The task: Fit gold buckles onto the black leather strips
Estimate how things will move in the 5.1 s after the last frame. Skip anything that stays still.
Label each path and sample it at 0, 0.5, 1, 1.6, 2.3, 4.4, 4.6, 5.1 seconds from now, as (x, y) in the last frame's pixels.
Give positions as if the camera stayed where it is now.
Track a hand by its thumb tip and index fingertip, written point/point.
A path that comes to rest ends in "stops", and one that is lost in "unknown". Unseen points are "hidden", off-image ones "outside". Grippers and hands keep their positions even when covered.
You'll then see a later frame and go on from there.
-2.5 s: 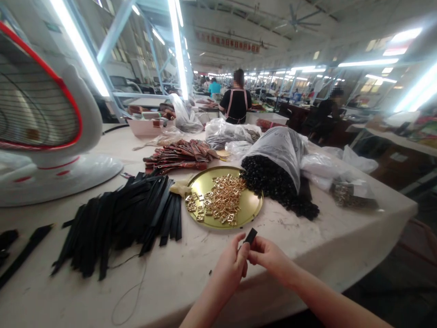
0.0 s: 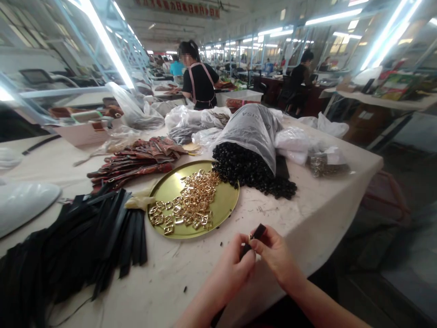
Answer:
black leather strip: (246, 249) (239, 282) (250, 269) (253, 247) (251, 228) hidden (268, 263) (265, 280)
gold buckle: (251, 239) (252, 246) (258, 255) (255, 244) hidden hidden hidden (269, 283)
small black keeper loop: hidden hidden hidden hidden hidden hidden (273, 258) (276, 268)
left hand: (253, 249)/(254, 250) (255, 246)/(254, 252) (261, 257)/(258, 265) (261, 249)/(256, 258) (250, 230)/(246, 242) unknown
right hand: (251, 241)/(252, 237) (255, 233)/(259, 242) (262, 248)/(267, 254) (264, 244)/(264, 249) (275, 194)/(275, 197) unknown

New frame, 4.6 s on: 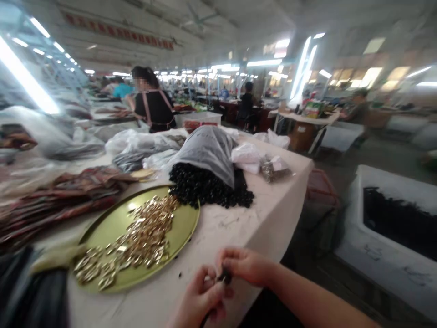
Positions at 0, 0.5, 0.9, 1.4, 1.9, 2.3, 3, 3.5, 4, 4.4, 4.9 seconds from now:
black leather strip: (223, 281) (220, 302) (218, 289) (216, 290) (218, 298) (218, 302) (214, 287) (213, 284) outside outside (198, 286)
gold buckle: hidden (224, 303) (223, 293) (223, 284) (222, 276) (228, 273) hidden hidden hidden hidden hidden
small black keeper loop: (226, 274) (229, 284) hidden hidden hidden hidden hidden hidden hidden hidden (220, 273)
left hand: (231, 286)/(216, 288) (226, 309)/(218, 303) (224, 289)/(219, 290) (218, 277)/(215, 280) (220, 291)/(216, 285) (220, 307)/(219, 295) (219, 291)/(221, 291) (214, 294)/(219, 293) (222, 305)/(228, 310) (224, 289)/(216, 298) (220, 282)/(218, 272)
right hand: (224, 269)/(221, 276) (227, 276)/(228, 288) (221, 277)/(216, 286) (215, 278)/(207, 269) (218, 293)/(225, 281) (226, 282)/(226, 267) (224, 277)/(226, 272) (224, 277)/(223, 271) (231, 296)/(227, 295) (230, 289)/(231, 284) (223, 271)/(225, 268)

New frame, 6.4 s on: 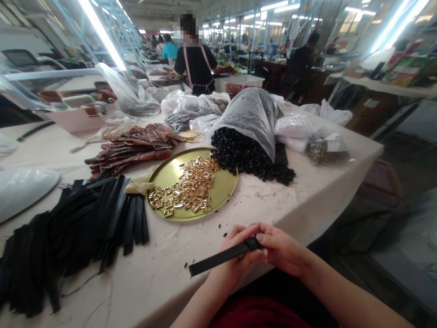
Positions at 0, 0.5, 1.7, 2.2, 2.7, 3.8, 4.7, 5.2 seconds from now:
black leather strip: (226, 256) (224, 244) (241, 228) (240, 207) (243, 209) (239, 208) stops
small black keeper loop: (250, 244) (248, 238) hidden hidden hidden (254, 202) stops
bunch of black leather strips: hidden hidden hidden hidden (73, 240) (204, 236) (227, 248) (234, 244)
left hand: (260, 254)/(259, 231) (251, 240)/(255, 226) (239, 228)/(242, 236) (135, 236)/(134, 233) (43, 266)/(51, 259) (70, 291)/(84, 284) (197, 216)/(195, 222) (206, 212)/(207, 218)
right hand: (258, 238)/(251, 233) (254, 231)/(248, 225) (241, 232)/(237, 225) (253, 213)/(252, 197) (254, 212)/(253, 196) (208, 246)/(212, 248) (226, 241)/(222, 263) (229, 241)/(228, 257)

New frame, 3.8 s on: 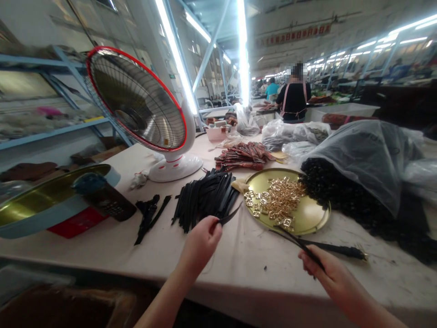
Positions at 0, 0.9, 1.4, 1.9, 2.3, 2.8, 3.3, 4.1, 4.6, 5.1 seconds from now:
bunch of black leather strips: (302, 246) (325, 276) (332, 277) (342, 290) (354, 308) (358, 307) (348, 298) (356, 302) (355, 298) (323, 278)
left hand: (219, 225)/(221, 226) (294, 225)/(290, 229) (301, 227)/(299, 233) (335, 257)/(333, 260) (346, 267)/(343, 273) (349, 267)/(349, 273) (347, 265)/(352, 275) (347, 262)/(364, 281) (345, 260)/(366, 281) (333, 251)/(336, 257)
right hand: (304, 258)/(302, 264) (324, 268)/(313, 286) (326, 270)/(319, 286) (343, 269)/(333, 293) (353, 280)/(334, 297) (361, 282)/(343, 300) (347, 290)/(341, 279) (359, 290)/(347, 282) (361, 288)/(350, 292) (358, 297)/(354, 311)

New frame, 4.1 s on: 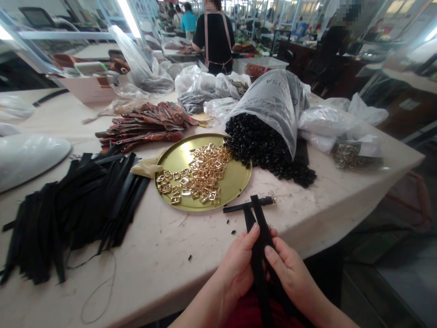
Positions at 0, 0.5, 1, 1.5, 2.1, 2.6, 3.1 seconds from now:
bunch of black leather strips: (264, 257) (264, 253) (237, 255) (232, 241) (231, 244) (235, 268) (233, 249)
small black keeper loop: hidden hidden hidden hidden (258, 199) (260, 217) (256, 222)
left hand: (258, 224)/(271, 231) (257, 221)/(272, 230) (245, 223)/(249, 224) (248, 219)/(245, 222) (248, 217)/(244, 224) (250, 240)/(249, 249) (246, 242)/(247, 242)
right hand: (266, 247)/(259, 239) (267, 244)/(261, 248) (265, 253)/(264, 263) (283, 177)/(280, 180) (262, 201)/(261, 198) (265, 219)/(268, 224) (258, 225)/(254, 220)

